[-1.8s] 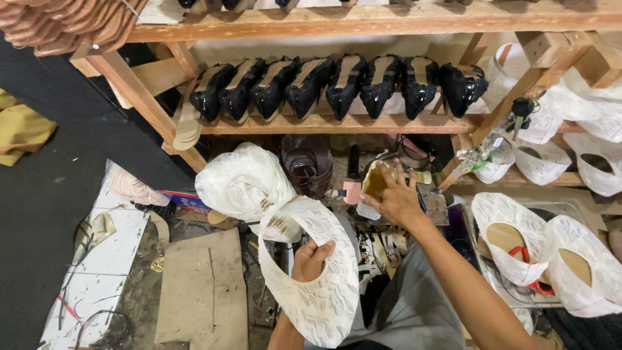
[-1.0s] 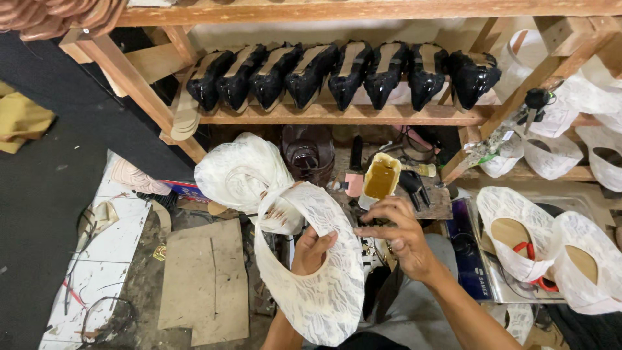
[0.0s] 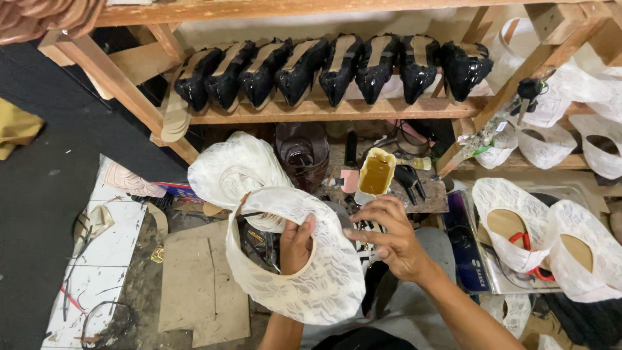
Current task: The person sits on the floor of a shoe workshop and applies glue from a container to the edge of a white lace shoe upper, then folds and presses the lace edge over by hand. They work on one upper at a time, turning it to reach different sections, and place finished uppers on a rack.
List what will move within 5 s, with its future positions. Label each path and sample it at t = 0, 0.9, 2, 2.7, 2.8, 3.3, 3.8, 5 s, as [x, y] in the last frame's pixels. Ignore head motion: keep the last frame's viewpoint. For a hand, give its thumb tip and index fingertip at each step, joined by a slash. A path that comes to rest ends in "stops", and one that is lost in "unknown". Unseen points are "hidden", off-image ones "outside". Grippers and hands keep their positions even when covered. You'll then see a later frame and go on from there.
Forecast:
white lace shoe upper: [313, 270] [323, 261] [313, 254] [297, 241] [299, 245] [313, 249] [307, 247] [293, 236]
left hand: [309, 218]/[311, 206] [321, 234]/[329, 230] [308, 225]/[317, 218] [309, 250]/[316, 240] [311, 251]/[318, 241] [332, 256]/[338, 242] [324, 248]/[328, 232] [310, 240]/[314, 233]
right hand: [379, 248]/[350, 231] [393, 199]/[351, 211] [394, 227]/[352, 220] [358, 192]/[379, 190] [365, 192]/[381, 194] [393, 215]/[344, 222] [393, 233]/[352, 222] [369, 192]/[367, 185]

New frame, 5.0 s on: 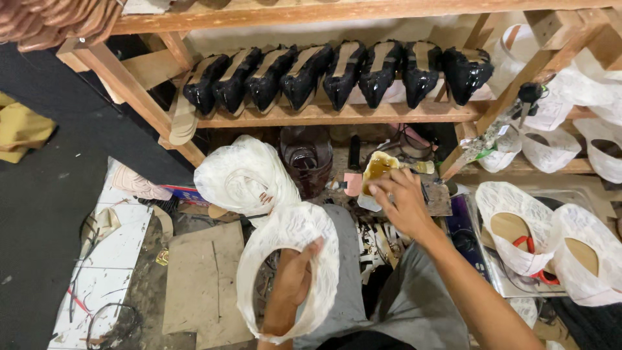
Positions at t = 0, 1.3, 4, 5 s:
white lace shoe upper: [296, 238] [301, 242] [365, 223] [305, 230]
left hand: [314, 242]/[318, 236] [331, 248]/[334, 239] [180, 229]/[161, 180] [337, 253]/[333, 228]
right hand: [372, 195]/[370, 188] [393, 251]/[353, 236] [404, 241]/[448, 180] [366, 197]/[384, 197]

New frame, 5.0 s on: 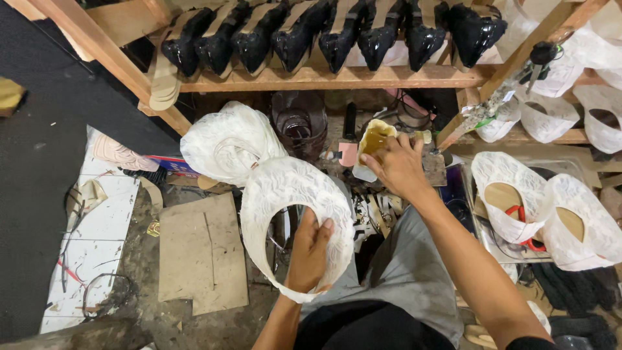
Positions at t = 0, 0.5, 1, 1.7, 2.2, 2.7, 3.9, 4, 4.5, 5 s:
white lace shoe upper: [299, 199] [313, 194] [311, 195] [317, 200] [320, 199] [334, 219] [322, 197] [318, 195] [261, 192] [424, 187]
left hand: [332, 222]/[328, 197] [351, 225]/[355, 199] [348, 221]/[351, 209] [341, 216]/[330, 227] [332, 217]/[326, 199] [338, 235]/[342, 215] [333, 213]/[335, 198] [331, 212]/[333, 196] [318, 203]/[316, 190] [357, 220]/[360, 201]
right hand: [362, 166]/[379, 166] [434, 217]/[370, 200] [422, 234]/[373, 212] [409, 244]/[372, 219] [392, 230]/[369, 217] [359, 163]/[379, 161] [402, 249]/[367, 227] [402, 255]/[368, 233] [382, 255]/[401, 199] [440, 250]/[502, 225]

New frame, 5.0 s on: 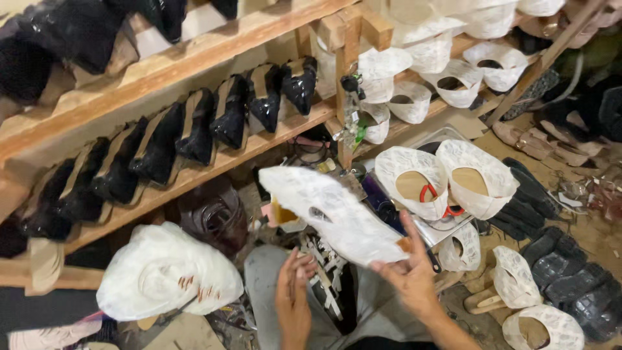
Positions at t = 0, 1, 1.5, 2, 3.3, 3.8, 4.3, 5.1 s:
white lace shoe upper: [335, 216] [323, 244] [410, 299] [421, 289] outside hidden hidden hidden
left hand: [298, 275]/[293, 255] [327, 268]/[332, 256] [402, 310]/[406, 308] [417, 302]/[421, 300] unknown
right hand: [376, 265]/[410, 215] [413, 258]/[428, 212] [440, 309]/[425, 262] [438, 308]/[426, 249] outside [461, 119]/[488, 91] [349, 290]/[338, 262] [359, 286]/[351, 258]

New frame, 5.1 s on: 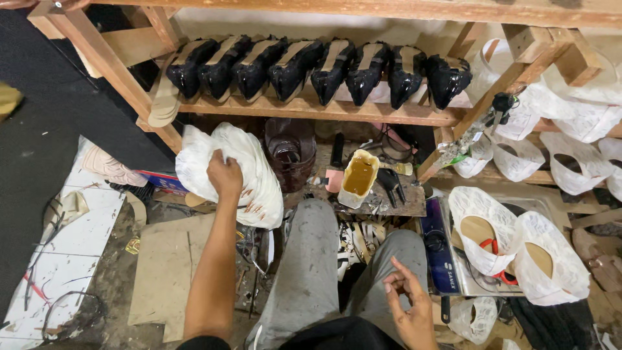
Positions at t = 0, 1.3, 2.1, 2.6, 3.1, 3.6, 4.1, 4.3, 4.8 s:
white lace shoe upper: [222, 167] [327, 251] [300, 226] [308, 232] [307, 241] [326, 257] [311, 256] [290, 266] [313, 263]
left hand: [229, 152]/[220, 145] [320, 252]/[323, 249] [321, 245]/[329, 237] [329, 249]/[339, 242] [320, 243]/[320, 232] [329, 264]/[323, 243] [312, 252]/[309, 234] [308, 240]/[309, 228] [309, 247]/[309, 237]
right hand: [387, 286]/[394, 259] [361, 196]/[373, 172] [370, 199]/[366, 202] [396, 249]/[354, 230] [392, 269]/[357, 246] [378, 271]/[351, 245] [363, 286]/[353, 257] [374, 223]/[367, 214] [344, 190]/[361, 191]

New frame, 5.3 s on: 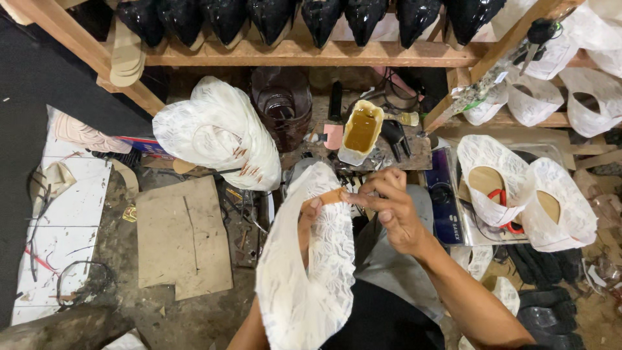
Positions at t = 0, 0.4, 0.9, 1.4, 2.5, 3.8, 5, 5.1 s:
white lace shoe upper: [309, 267] [330, 253] [320, 259] [279, 285] [326, 238] [307, 231] [297, 245] [293, 244]
left hand: [321, 206]/[324, 190] [314, 202]/[319, 188] [307, 198]/[309, 193] [308, 207]/[310, 196] [319, 200]/[308, 178] [324, 211]/[329, 205] [301, 219]/[306, 212] [298, 218]/[304, 209]
right hand: [385, 213]/[347, 196] [378, 219]/[349, 201] [375, 233]/[344, 214] [340, 154]/[361, 145] [395, 213]/[345, 198] [359, 205]/[345, 185] [339, 148]/[358, 141] [343, 149]/[357, 144]

